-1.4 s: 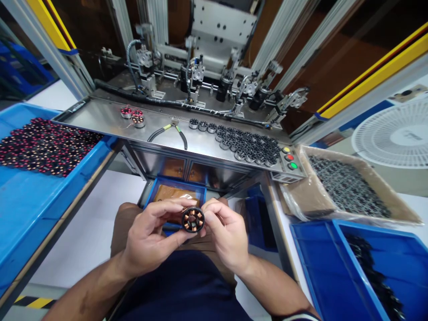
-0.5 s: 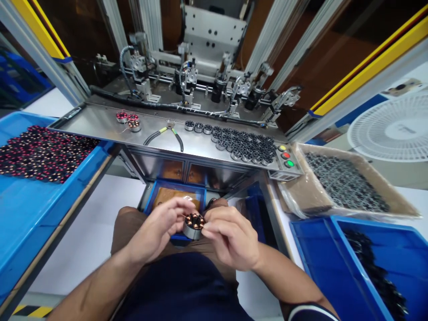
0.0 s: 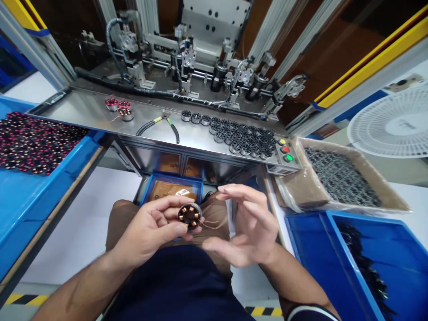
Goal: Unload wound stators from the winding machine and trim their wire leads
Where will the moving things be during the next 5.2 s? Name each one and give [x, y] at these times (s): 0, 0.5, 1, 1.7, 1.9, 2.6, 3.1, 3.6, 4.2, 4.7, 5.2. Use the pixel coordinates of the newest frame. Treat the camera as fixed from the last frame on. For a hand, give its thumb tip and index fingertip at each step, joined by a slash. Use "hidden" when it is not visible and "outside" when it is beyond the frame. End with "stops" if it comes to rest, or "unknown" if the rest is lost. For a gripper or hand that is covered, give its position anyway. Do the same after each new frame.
copper-wound stator: [190, 216] [189, 217] [190, 240] [191, 233] [182, 223] [195, 224] [197, 219] [189, 210] [199, 219] [194, 218] [191, 221]
left hand: [185, 225]/[192, 202] [188, 229]/[192, 202] [186, 210]/[208, 243] [184, 225]/[204, 236] [178, 239]/[177, 205] [195, 240]/[188, 205] [193, 235]/[196, 210] [187, 228]/[183, 208] [193, 237]/[192, 197] [193, 231]/[196, 202] [187, 233]/[196, 213]
right hand: [205, 245]/[232, 205] [203, 227]/[201, 225] [208, 238]/[201, 241] [211, 234]/[200, 242] [216, 217]/[207, 229] [219, 215]/[215, 225] [216, 218]/[213, 224] [200, 237]/[195, 239] [196, 232]/[204, 208] [209, 237]/[209, 236] [231, 227]/[227, 221]

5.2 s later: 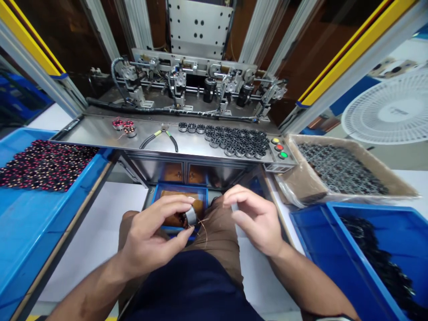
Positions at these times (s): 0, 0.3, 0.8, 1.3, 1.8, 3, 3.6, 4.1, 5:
copper-wound stator: [189, 217] [191, 226] [178, 219] [121, 209] [113, 213] [151, 210] [150, 213] [150, 216] [155, 220]
green and black wire cutters: [163, 135] [163, 135] [163, 135] [163, 135] [159, 113] [184, 237] [186, 237] [180, 238] [180, 236]
left hand: [187, 228]/[192, 207] [183, 237]/[197, 214] [173, 230]/[183, 215] [128, 219]/[118, 201] [108, 217]/[106, 205] [157, 219]/[152, 200] [152, 220]/[149, 204] [151, 222]/[150, 212] [153, 229]/[153, 218]
right hand: [221, 216]/[219, 212] [205, 223]/[204, 227] [186, 244]/[194, 226] [165, 146]/[172, 139] [174, 117]/[174, 114] [193, 257]/[171, 221] [194, 256]/[174, 225] [192, 257]/[169, 224] [191, 254]/[169, 221]

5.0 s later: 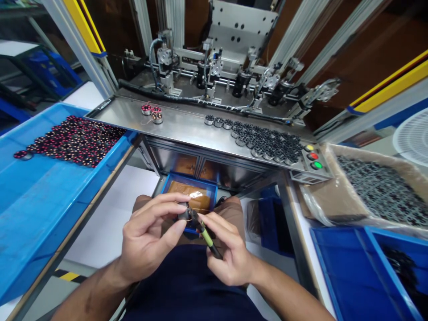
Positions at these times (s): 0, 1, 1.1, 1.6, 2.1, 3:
copper-wound stator: [185, 213] [185, 214] [186, 213] [186, 214] [186, 212] [87, 213]
green and black wire cutters: [205, 234] [224, 250] [222, 251] [215, 246] [215, 241] [211, 203]
left hand: [180, 221]/[185, 211] [178, 219]/[189, 212] [177, 220]/[187, 212] [176, 221]/[181, 210] [176, 220]/[181, 206] [90, 211]/[72, 197]
right hand: [212, 253]/[197, 216] [239, 288]/[222, 237] [239, 292]/[221, 237] [231, 289]/[209, 233] [227, 282]/[203, 229] [216, 217]/[205, 190]

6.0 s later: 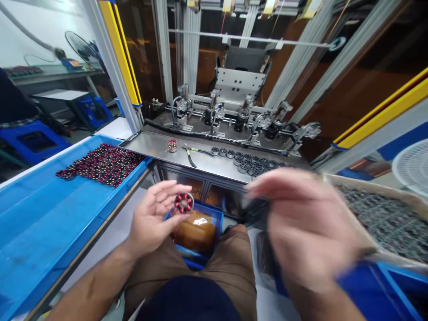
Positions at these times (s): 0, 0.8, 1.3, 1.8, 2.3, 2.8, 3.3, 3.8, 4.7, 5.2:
red-wound stator: [184, 203] [202, 220] [202, 219] [201, 225] [204, 228] [202, 225] [202, 231] [201, 231] stops
left hand: [187, 213]/[175, 182] [200, 230]/[193, 198] [200, 232]/[199, 197] [202, 238]/[195, 197] [204, 243]/[205, 213] [211, 241]/[208, 213] [204, 239]/[205, 216] [204, 240]/[205, 216] [203, 243]/[205, 217] [202, 243]/[205, 218]
right hand: [228, 216]/[221, 207] [208, 257]/[207, 242] [219, 227]/[214, 235] [214, 252]/[217, 254] [218, 228]/[221, 237] [216, 232]/[217, 241] [219, 221]/[214, 231] [217, 217]/[215, 224] [217, 227]/[217, 237] [214, 234]/[211, 235]

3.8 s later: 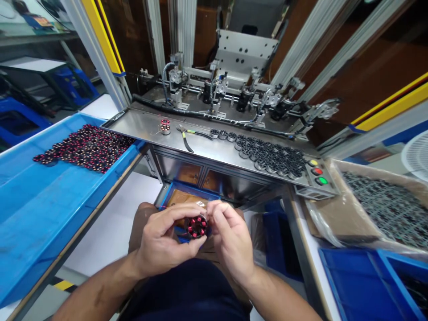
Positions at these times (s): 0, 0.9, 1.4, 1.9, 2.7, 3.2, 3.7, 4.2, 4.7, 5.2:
red-wound stator: [197, 226] [197, 228] [194, 229] [197, 227] [214, 233] [211, 227] [210, 219] [210, 225] [212, 230] [210, 225]
left hand: [201, 236]/[202, 212] [199, 239]/[202, 213] [198, 241]/[202, 215] [206, 245]/[209, 216] [222, 252]/[218, 219] [212, 252]/[214, 215] [191, 234]/[204, 220] [202, 237]/[210, 222] [213, 246]/[205, 218] [209, 244]/[202, 214]
right hand: [216, 211]/[213, 219] [216, 224]/[216, 235] [212, 232]/[209, 235] [216, 245]/[221, 229] [233, 243]/[231, 242] [227, 227]/[224, 234] [228, 218]/[223, 226] [225, 228]/[222, 232] [222, 214]/[220, 231] [217, 215]/[217, 230]

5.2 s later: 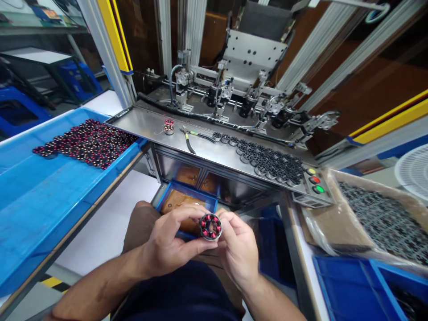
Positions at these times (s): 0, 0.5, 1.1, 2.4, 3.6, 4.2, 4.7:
left hand: [209, 245]/[204, 215] [206, 238]/[206, 205] [212, 239]/[214, 209] [207, 247]/[212, 216] [207, 246]/[214, 219] stops
right hand: [218, 216]/[217, 231] [221, 220]/[217, 234] [224, 217]/[221, 230] [225, 234]/[222, 237] [224, 234]/[224, 242] [228, 244]/[226, 233] [227, 233]/[227, 244]

